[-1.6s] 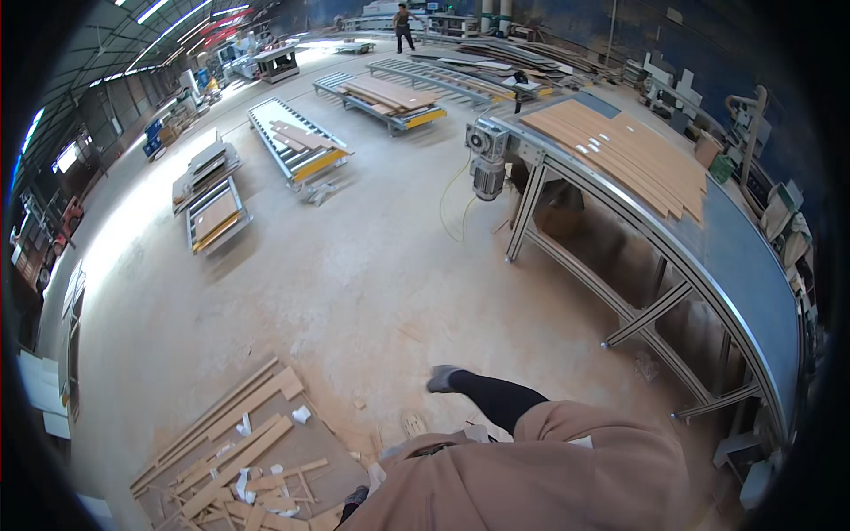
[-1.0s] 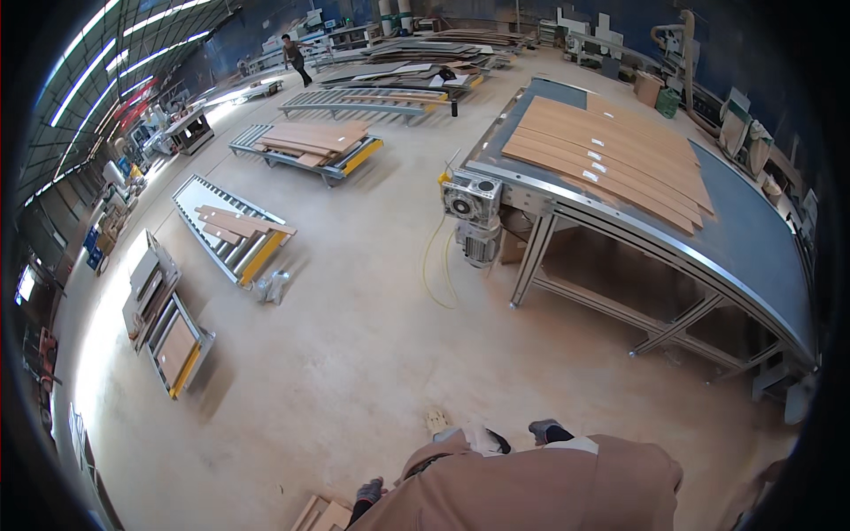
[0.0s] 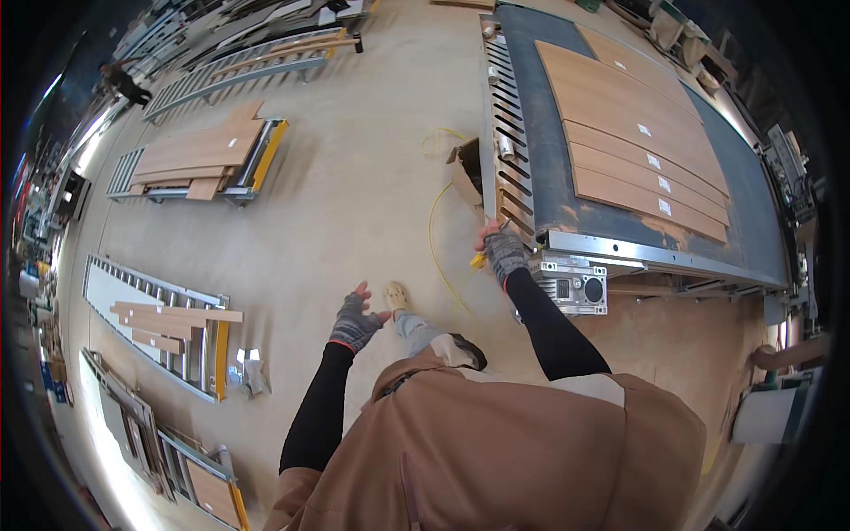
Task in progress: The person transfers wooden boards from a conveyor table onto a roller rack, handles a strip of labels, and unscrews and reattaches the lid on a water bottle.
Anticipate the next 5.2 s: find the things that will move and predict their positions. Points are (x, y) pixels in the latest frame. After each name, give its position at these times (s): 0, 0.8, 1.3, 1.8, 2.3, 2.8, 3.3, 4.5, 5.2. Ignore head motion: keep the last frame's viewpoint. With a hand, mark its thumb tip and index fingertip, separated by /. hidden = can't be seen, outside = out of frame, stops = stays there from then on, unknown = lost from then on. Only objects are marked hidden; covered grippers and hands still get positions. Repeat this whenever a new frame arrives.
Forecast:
yellow air blow gun with hose: (479, 259) (349, 168) (342, 166) (459, 160) (457, 200) (458, 182) (482, 183) (576, 214) hidden
large wide wooden board: (631, 109) (631, 109) (631, 109) (631, 109) (631, 109) (617, 73) (631, 87) (440, 57) (416, 56)
left hand: (388, 313)/(365, 287) (358, 169)/(359, 178) (342, 179)/(343, 181) (447, 145)/(440, 155) (536, 86)/(539, 96) (587, 115)/(583, 136) (580, 109)/(584, 134) (359, 75)/(362, 85) (383, 39)/(378, 55)
right hand: (489, 220)/(480, 231) (514, 238)/(521, 244) (503, 205)/(495, 212) (446, 166)/(460, 164) (438, 198)/(447, 201) (441, 186)/(446, 193) (465, 181)/(469, 187) (558, 179)/(554, 181) (517, 72)/(513, 77)

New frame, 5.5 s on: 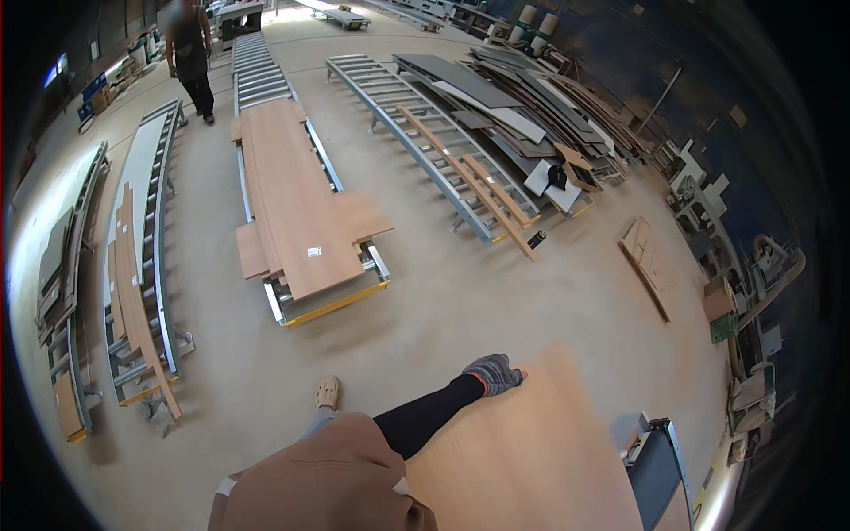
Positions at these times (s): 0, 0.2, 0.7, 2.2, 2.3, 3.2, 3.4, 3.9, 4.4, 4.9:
yellow air blow gun with hose: hidden hidden (454, 306) (518, 377) (522, 396) outside outside outside outside outside
large wide wooden board: (525, 458) (498, 389) (314, 263) (303, 174) stops
medium wooden board: (675, 512) (675, 512) (675, 512) (675, 512) (675, 512) (675, 512) (675, 512) outside outside (617, 525)
left hand: (526, 375)/(501, 370) (463, 300)/(442, 304) (190, 274)/(188, 298) (282, 280)/(285, 291) (296, 268)/(294, 279) (618, 456)/(614, 449) (647, 479)/(646, 470) (663, 502)/(670, 487) (647, 498)/(656, 480) (590, 493)/(579, 491)
right hand: outside outside (440, 299)/(444, 301) (511, 389)/(509, 401) (505, 397)/(502, 408) outside outside outside outside outside

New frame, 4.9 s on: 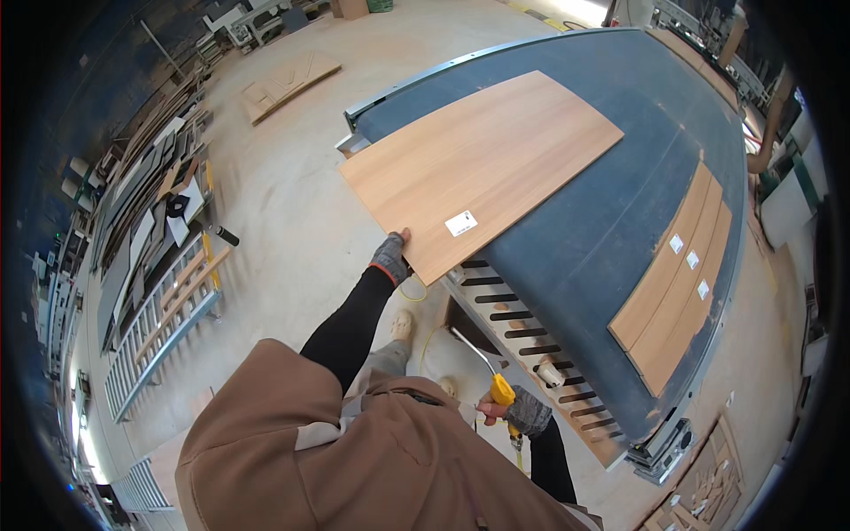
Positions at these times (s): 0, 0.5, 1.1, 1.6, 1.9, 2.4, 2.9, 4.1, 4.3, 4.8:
yellow air blow gun with hose: (502, 390) (551, 315) (339, 362) (237, 428) (225, 442) (220, 377) (381, 432) (526, 514) (549, 504) (583, 484)
medium wooden board: (485, 162) (431, 250) (260, 386) (245, 484) (237, 492) (215, 472) (200, 459) hidden hidden hidden
narrow wooden strip with label: (669, 252) (669, 252) hidden hidden hidden hidden hidden (683, 257) (676, 239) (674, 225)
narrow wooden strip with label: (685, 269) (685, 269) hidden hidden hidden hidden hidden (692, 282) (684, 266) (684, 244)
left hand: (404, 227)/(410, 234) (326, 339)/(335, 340) (248, 484)/(270, 489) outside (286, 524)/(301, 514) (242, 466)/(250, 456) (292, 493)/(302, 497) (621, 351)/(639, 323) (604, 320)/(620, 294) (656, 352)/(660, 322)
right hand: (484, 402)/(487, 404) (534, 312)/(533, 309) (317, 352)/(326, 352) (235, 434)/(239, 430) (228, 451)/(230, 446) (226, 384)/(229, 379) (380, 452)/(390, 450) (514, 504)/(513, 504) (536, 495)/(534, 495) (570, 484)/(569, 485)

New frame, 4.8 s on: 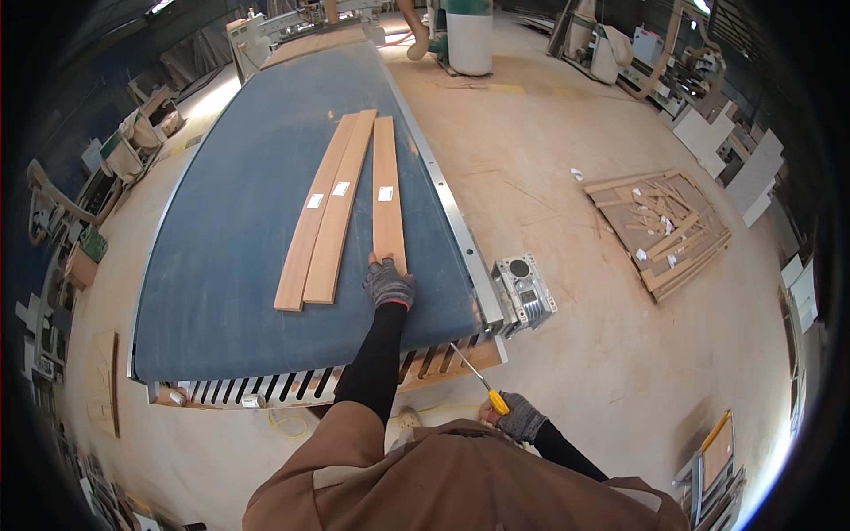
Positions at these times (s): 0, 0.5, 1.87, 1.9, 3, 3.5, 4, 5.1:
yellow air blow gun with hose: (498, 401) (505, 413) (504, 421) (499, 422) (475, 424) (513, 399) (517, 373) (541, 387)
narrow wooden strip with label: (313, 206) (323, 204) (323, 216) (323, 216) (323, 216) (323, 216) (323, 216) (394, 215)
narrow wooden strip with label: (336, 203) (350, 194) (353, 263) (355, 266) (366, 269) (374, 233) (410, 221) (419, 225)
narrow wooden strip with label: (386, 199) (409, 237) stops
left hand: (415, 276)/(392, 258) (356, 282)/(319, 270) (323, 330)/(365, 319) (326, 332)/(368, 321) (346, 343)/(377, 340) (384, 340)/(358, 339) (428, 320)/(404, 318) (414, 322)/(390, 315)
right hand: (486, 415)/(490, 414) (492, 431)/(491, 429) (498, 437)/(494, 429) (493, 436)/(491, 427) (471, 437)/(469, 421) (503, 410)/(504, 404) (506, 383)/(510, 380) (527, 404)/(525, 404)

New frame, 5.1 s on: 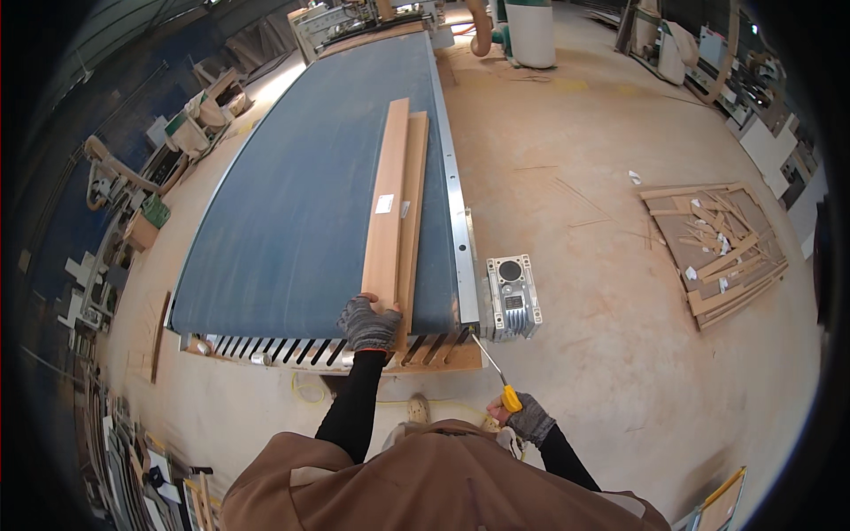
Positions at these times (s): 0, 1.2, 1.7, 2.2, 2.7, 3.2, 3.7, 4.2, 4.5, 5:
yellow air blow gun with hose: (511, 398) (411, 336) (308, 387) (181, 401) (178, 480) (197, 517) (194, 525) outside outside outside
narrow wooden strip with label: (386, 206) (333, 346) (276, 407) (184, 438) (185, 508) (195, 524) outside outside (214, 529) (212, 525)
narrow wooden strip with label: (408, 216) (350, 337) (288, 401) (186, 437) (184, 507) (192, 523) outside outside (213, 530) (212, 526)
narrow wooden strip with label: (416, 226) (367, 327) (304, 393) (195, 431) (190, 504) (195, 523) outside outside (212, 530) (213, 526)
left hand: (394, 308)/(372, 299) (301, 454)/(276, 419) (248, 489)/(229, 460) (205, 512)/(182, 496) (193, 529)/outside (191, 529)/(187, 530) outside outside outside outside
right hand: (491, 412)/(492, 411) (390, 328)/(397, 336) (245, 353)/(255, 357) (171, 401)/(177, 405) (173, 486)/(179, 488) (194, 522)/(199, 525) (193, 530)/outside outside outside outside

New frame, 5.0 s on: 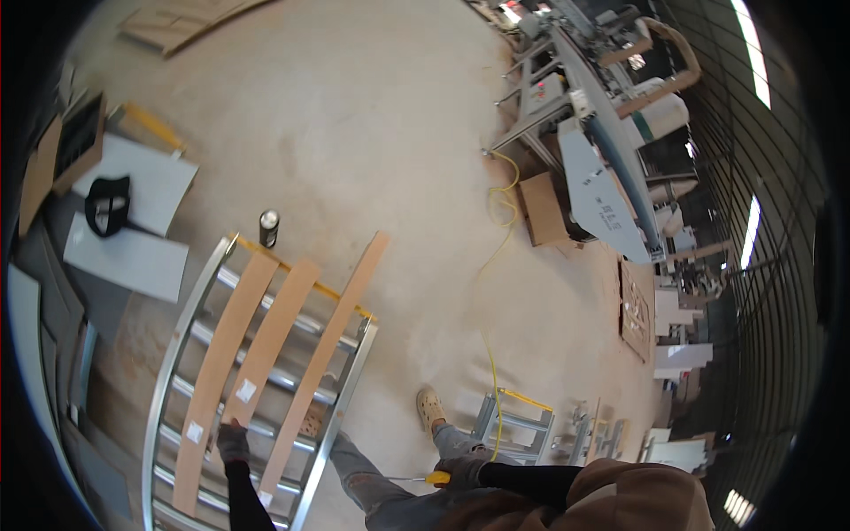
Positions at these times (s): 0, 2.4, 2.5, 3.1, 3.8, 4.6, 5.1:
yellow air blow gun with hose: (438, 478) (680, 271) (678, 260) (677, 236) (659, 235) (657, 222) (657, 222)
rolled strip of white labels: (635, 204) (635, 204) (636, 202) (639, 191) (644, 174) (646, 212) (663, 220)
left hand: (254, 414)/(245, 419) (617, 211)/(613, 203) (623, 210)/(618, 200) (621, 211)/(613, 203) (627, 166)/(617, 165) (627, 204)/(619, 206) (634, 207)/(627, 212)
right hand: (442, 484)/(443, 473) (667, 277)/(661, 279) (662, 265)/(657, 268) (664, 236)/(660, 240) (646, 238)/(643, 239) (633, 233)/(631, 228) (655, 229)/(655, 232)

